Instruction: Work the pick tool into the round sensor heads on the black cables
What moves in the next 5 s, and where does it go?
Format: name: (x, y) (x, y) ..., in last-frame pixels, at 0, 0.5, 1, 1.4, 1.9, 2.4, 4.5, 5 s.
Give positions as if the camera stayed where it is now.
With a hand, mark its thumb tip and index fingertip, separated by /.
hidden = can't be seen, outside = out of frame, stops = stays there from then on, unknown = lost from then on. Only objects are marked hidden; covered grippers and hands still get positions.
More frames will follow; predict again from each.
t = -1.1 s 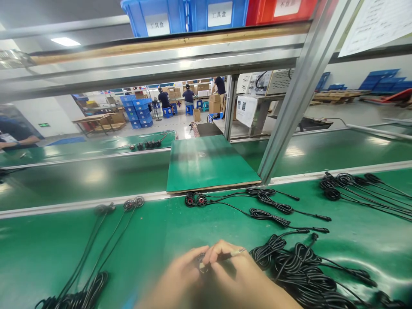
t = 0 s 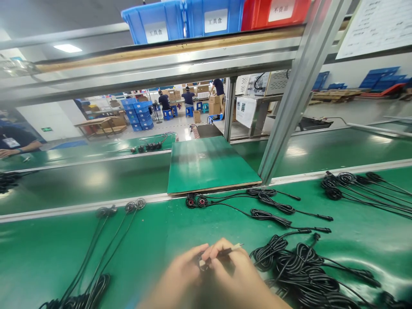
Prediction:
black pick tool with pale ends: (222, 254) (218, 254) (220, 256) (214, 252) (235, 236) (212, 241) stops
bundle of black sensor cables: (299, 271) (299, 271) (299, 271) (299, 271) (299, 271) (299, 271) (286, 276) (352, 300)
left hand: (208, 264)/(214, 247) (210, 271)/(216, 251) (206, 268)/(210, 247) (211, 273)/(217, 253) (204, 273)/(209, 251) unknown
right hand: (212, 257)/(208, 262) (214, 259)/(207, 263) (213, 263)/(207, 267) (210, 263)/(201, 267) (224, 241)/(218, 236) (244, 229)/(237, 220) outside/(275, 264) outside/(352, 289)

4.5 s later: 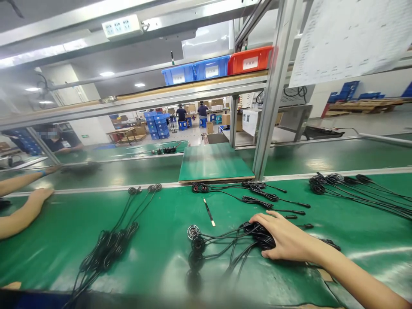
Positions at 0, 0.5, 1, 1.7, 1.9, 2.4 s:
bundle of black sensor cables: (261, 236) (303, 248) (367, 257) outside outside outside
right hand: (269, 254)/(252, 226) (308, 262)/(297, 235) (385, 276)/(374, 249) (404, 247)/(409, 229) outside outside

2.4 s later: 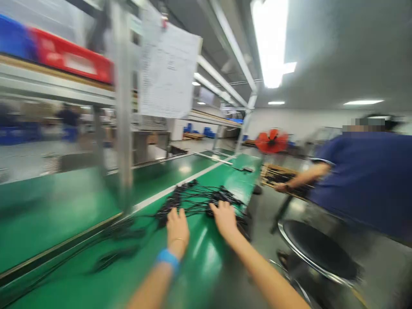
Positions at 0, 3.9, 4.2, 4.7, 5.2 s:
bundle of black sensor cables: (209, 209) hidden outside stops
pair of black cables with round sensor heads: hidden outside (23, 306) (50, 285) (35, 295)
right hand: (213, 213)/(213, 206) outside outside outside/(71, 307) unknown

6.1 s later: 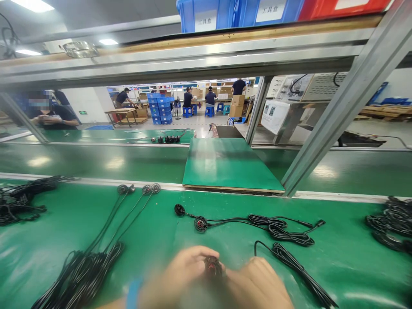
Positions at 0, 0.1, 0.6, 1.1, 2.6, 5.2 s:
black cable with round red-centred sensor head: (212, 268) (213, 268) (213, 272) (212, 268) (211, 271) (210, 279)
left hand: (206, 263)/(216, 255) (207, 264)/(217, 258) (209, 263)/(222, 265) (208, 258)/(217, 257) (213, 273)/(220, 262) (220, 292)/(217, 281)
right hand: (230, 280)/(222, 275) (230, 283)/(223, 280) (229, 285)/(221, 281) (227, 285)/(223, 283) (224, 287)/(223, 288) unknown

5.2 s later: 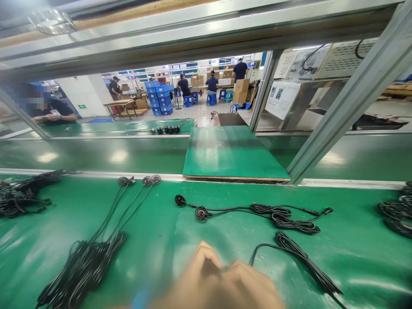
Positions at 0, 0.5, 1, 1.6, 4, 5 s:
black cable with round red-centred sensor head: (210, 269) (211, 269) (212, 272) (214, 277) (200, 230) (215, 259)
left hand: (220, 282)/(217, 270) (223, 278)/(221, 271) (224, 287)/(223, 282) (219, 286)/(219, 277) (207, 233)/(201, 213) (227, 286)/(222, 249)

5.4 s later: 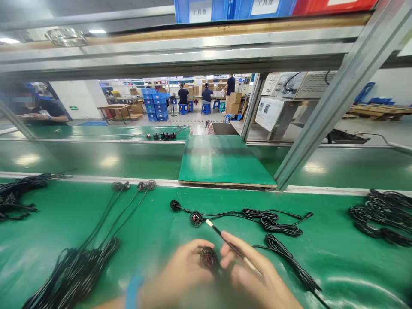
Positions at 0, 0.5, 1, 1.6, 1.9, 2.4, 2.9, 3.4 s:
black pick tool with pale ends: (233, 247) (242, 259) (244, 269) (254, 262) (246, 273) (241, 266) (251, 257) (242, 262)
left hand: (220, 282)/(216, 250) (220, 288)/(218, 253) (220, 291)/(219, 256) (218, 277)/(216, 245) (221, 281)/(216, 251) (220, 282)/(219, 254) (222, 277)/(218, 250) (219, 279)/(217, 250)
right hand: (241, 265)/(223, 238) (234, 255)/(228, 254) (230, 269)/(224, 270) (239, 260)/(231, 255) (231, 270)/(225, 271) (229, 263)/(224, 272) (237, 252)/(230, 258) (230, 259)/(224, 266)

